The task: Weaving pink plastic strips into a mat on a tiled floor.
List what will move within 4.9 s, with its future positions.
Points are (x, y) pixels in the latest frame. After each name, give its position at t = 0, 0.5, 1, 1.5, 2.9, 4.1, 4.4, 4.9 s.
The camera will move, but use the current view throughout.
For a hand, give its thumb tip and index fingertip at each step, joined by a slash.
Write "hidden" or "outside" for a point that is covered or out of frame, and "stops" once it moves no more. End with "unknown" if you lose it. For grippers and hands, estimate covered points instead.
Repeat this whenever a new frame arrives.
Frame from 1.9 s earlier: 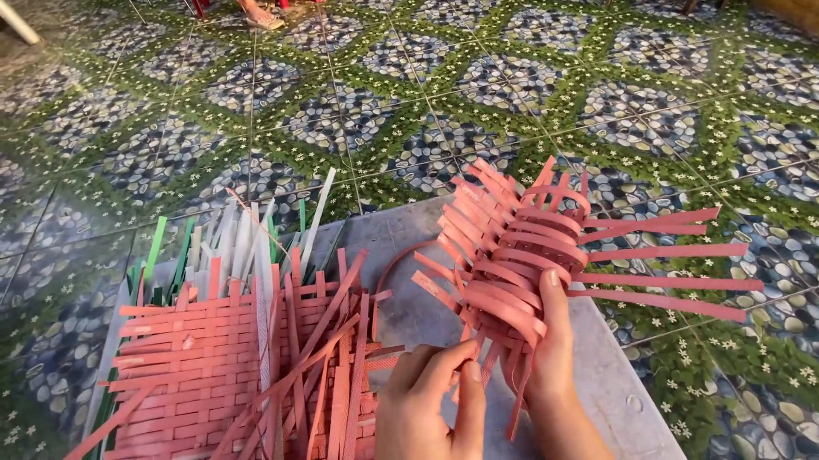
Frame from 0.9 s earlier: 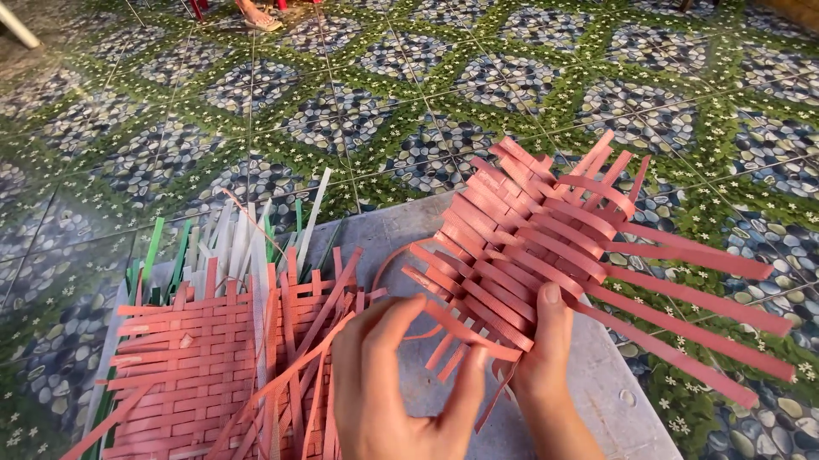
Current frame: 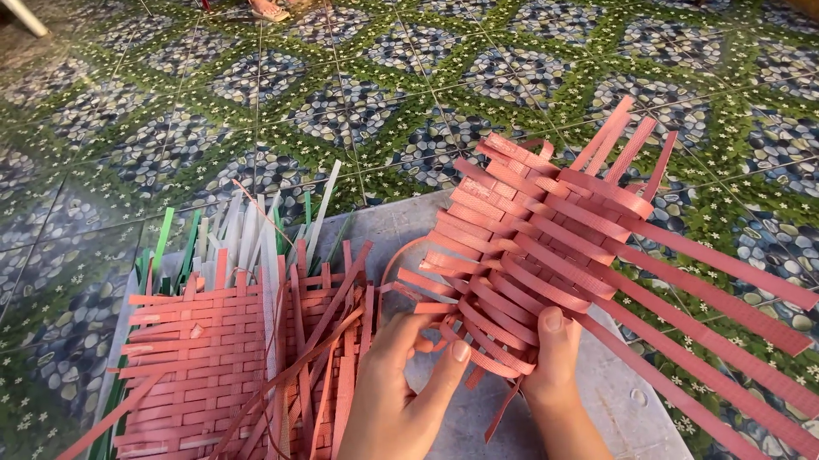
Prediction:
curled pink woven strip piece: (535, 249) (525, 252) (516, 251) (503, 253) (494, 252) (487, 256) stops
left hand: (458, 342)/(460, 317) (442, 330)/(441, 317) (446, 332)/(448, 324) (436, 351)/(446, 319) (418, 345)/(417, 337) (419, 334)/(418, 335) (426, 333)/(421, 334) (420, 339)/(429, 333)
right hand: (547, 313)/(524, 261) (542, 314)/(528, 257) (550, 292)/(514, 260) (531, 282)/(485, 265) (517, 291)/(481, 271) (510, 298)/(482, 268) (514, 295)/(492, 260) (509, 294)/(474, 278)

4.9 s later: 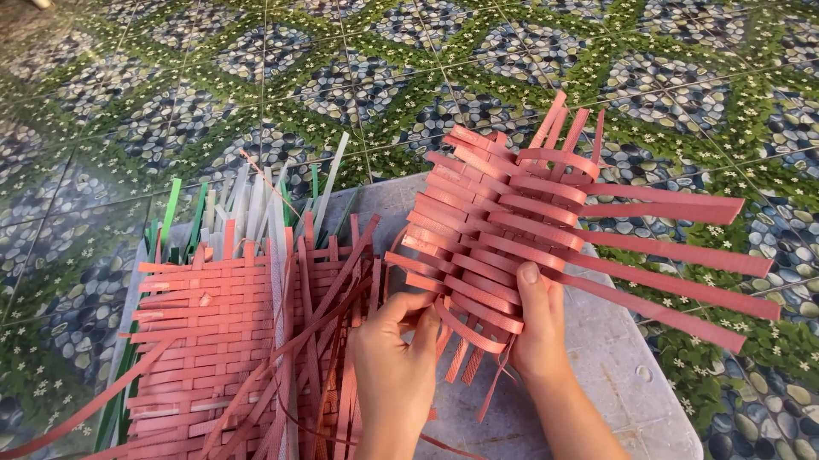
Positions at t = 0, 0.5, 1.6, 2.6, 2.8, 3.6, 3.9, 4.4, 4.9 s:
left hand: (432, 311)/(441, 304) (458, 318)/(447, 278) (484, 321)/(451, 266) (465, 321)/(444, 282) (464, 320)/(445, 275) (455, 303)/(451, 277) (457, 292)/(458, 291) (438, 316)/(463, 288) (443, 316)/(467, 283)
right hand: (525, 266)/(487, 250) (545, 248)/(502, 231) (539, 246)/(502, 231) (525, 253)/(488, 241) (528, 255)/(491, 238) (540, 252)/(494, 229) (531, 254)/(502, 233) (532, 251)/(492, 240) (533, 250)/(503, 237)

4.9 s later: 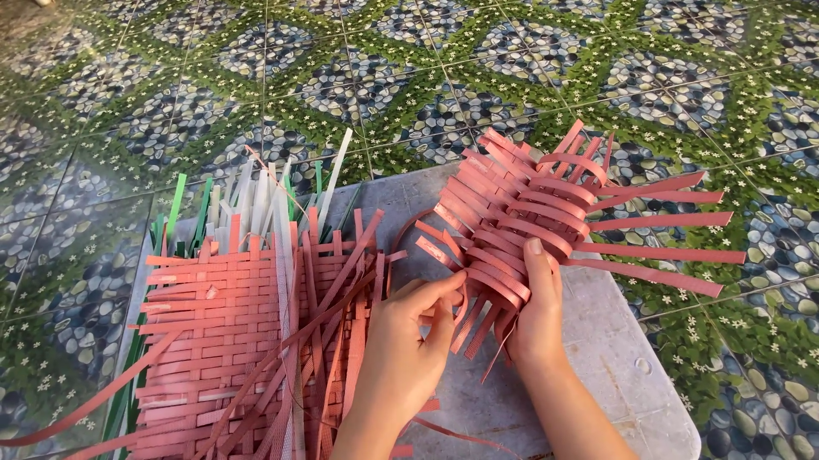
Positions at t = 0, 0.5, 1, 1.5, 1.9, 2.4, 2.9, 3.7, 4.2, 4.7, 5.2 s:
curled pink woven strip piece: (518, 218) (514, 219) (507, 222) (511, 223) (500, 225) (502, 225) (506, 223) (487, 225) stops
left hand: (445, 306)/(469, 274) (448, 302)/(463, 277) (452, 295)/(460, 286) (456, 292)/(459, 291) (449, 293)/(453, 299) (446, 294)/(452, 289) (451, 292)/(444, 309) (449, 295)/(447, 314) (447, 297)/(444, 321) (440, 303)/(444, 317) (442, 291)/(445, 308)
right hand: (533, 242)/(504, 230) (534, 240)/(503, 226) (528, 240)/(487, 226) (532, 239)/(495, 231) (523, 238)/(477, 245) (525, 241)/(482, 237) (532, 244)/(494, 234) (504, 251)/(475, 240) (497, 253)/(474, 236) (491, 255)/(465, 240) (498, 256)/(477, 233)

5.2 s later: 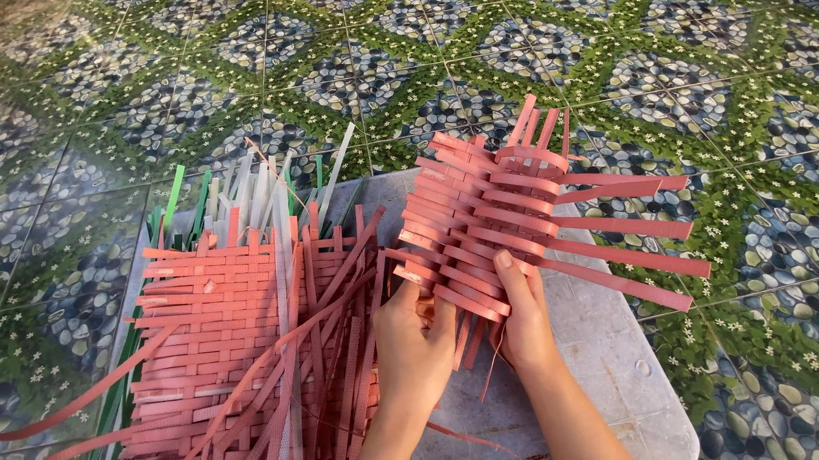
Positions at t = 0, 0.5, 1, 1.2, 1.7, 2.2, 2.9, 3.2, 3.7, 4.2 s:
curled pink woven strip piece: (486, 225) (493, 222) (505, 220) (507, 219) (506, 215) (521, 214) (528, 227) (522, 229) (500, 231) (502, 223)
left hand: (444, 289)/(447, 307) (448, 295)/(440, 296) (451, 301)/(445, 290) (453, 296)/(449, 295) (427, 329)/(389, 285) unknown
right hand: (502, 255)/(481, 232) (516, 251)/(484, 229) (537, 247)/(496, 232) (536, 247)/(495, 231) (538, 252)/(492, 229) (553, 267)/(515, 226) (538, 273)/(511, 229) (533, 274)/(505, 232) (516, 275)/(498, 242) (509, 269)/(473, 246)

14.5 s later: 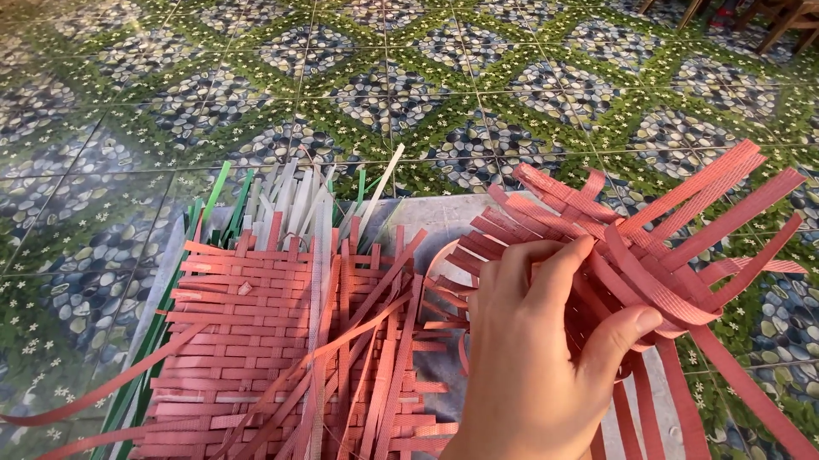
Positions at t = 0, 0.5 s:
left hand: (648, 311)/(590, 241) (676, 326)/(603, 233)

